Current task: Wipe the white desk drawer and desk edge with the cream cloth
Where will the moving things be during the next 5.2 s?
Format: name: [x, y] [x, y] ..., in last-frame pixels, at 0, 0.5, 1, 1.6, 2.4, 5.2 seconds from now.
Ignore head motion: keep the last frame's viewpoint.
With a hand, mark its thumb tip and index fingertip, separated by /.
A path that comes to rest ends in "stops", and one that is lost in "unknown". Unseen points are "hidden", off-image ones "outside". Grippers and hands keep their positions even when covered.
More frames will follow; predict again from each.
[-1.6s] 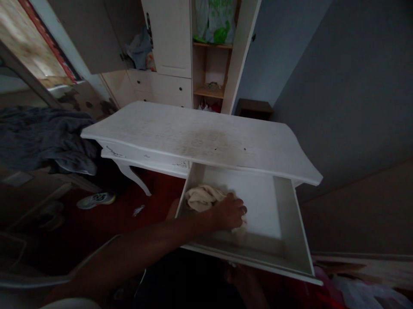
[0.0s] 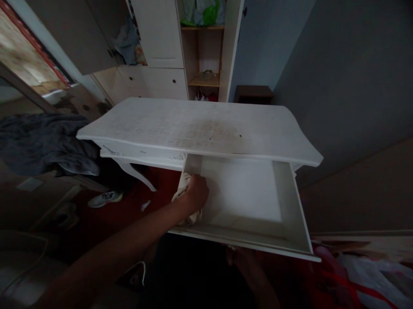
cream cloth: [185, 191] [208, 208] [236, 228] [217, 210] [211, 204] [275, 187]
white desk drawer: [240, 203] [239, 201] [233, 198] [229, 196] [234, 199] [230, 204]
right hand: [235, 243]/[228, 249] [235, 243]/[230, 252] [236, 242]/[229, 245] [235, 243]/[227, 250] [235, 242]/[227, 244] [231, 246]/[219, 246]

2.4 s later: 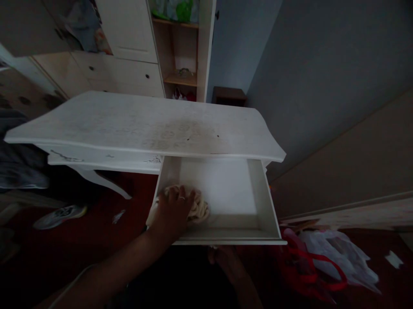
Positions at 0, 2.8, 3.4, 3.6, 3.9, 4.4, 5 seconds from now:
cream cloth: [192, 207] [251, 183] [228, 184] [226, 191] [246, 224] [224, 208] [197, 127]
white desk drawer: [214, 199] [211, 204] [210, 204] [209, 205] [210, 203] [214, 209] [213, 203]
left hand: [188, 217]/[196, 195] [250, 171]/[251, 164] [248, 185]/[248, 186] [249, 195]/[249, 195] [247, 237]/[249, 225] [226, 202]/[234, 198] [192, 131]/[198, 114]
right hand: [217, 242]/[209, 245] [213, 246]/[201, 248] [217, 244]/[205, 253] stops

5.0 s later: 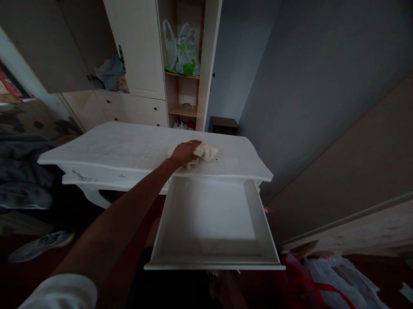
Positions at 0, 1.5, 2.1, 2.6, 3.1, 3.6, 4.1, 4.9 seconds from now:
cream cloth: [200, 153] [193, 156] [193, 156] [193, 156] [193, 156] [193, 156] [193, 156] [195, 164]
white desk drawer: [214, 221] [215, 216] [214, 198] [212, 186] [211, 183] stops
left hand: [196, 156]/[201, 142] [160, 157]/[160, 156] stops
right hand: [219, 266]/[208, 271] [225, 254]/[216, 264] [218, 212]/[214, 218] [215, 185]/[213, 190] [214, 178]/[207, 186] [246, 154]/[245, 162] [250, 154]/[250, 161] [251, 154]/[251, 161]

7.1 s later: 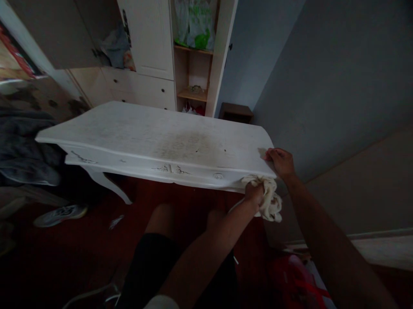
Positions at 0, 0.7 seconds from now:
cream cloth: [246, 188] [238, 186]

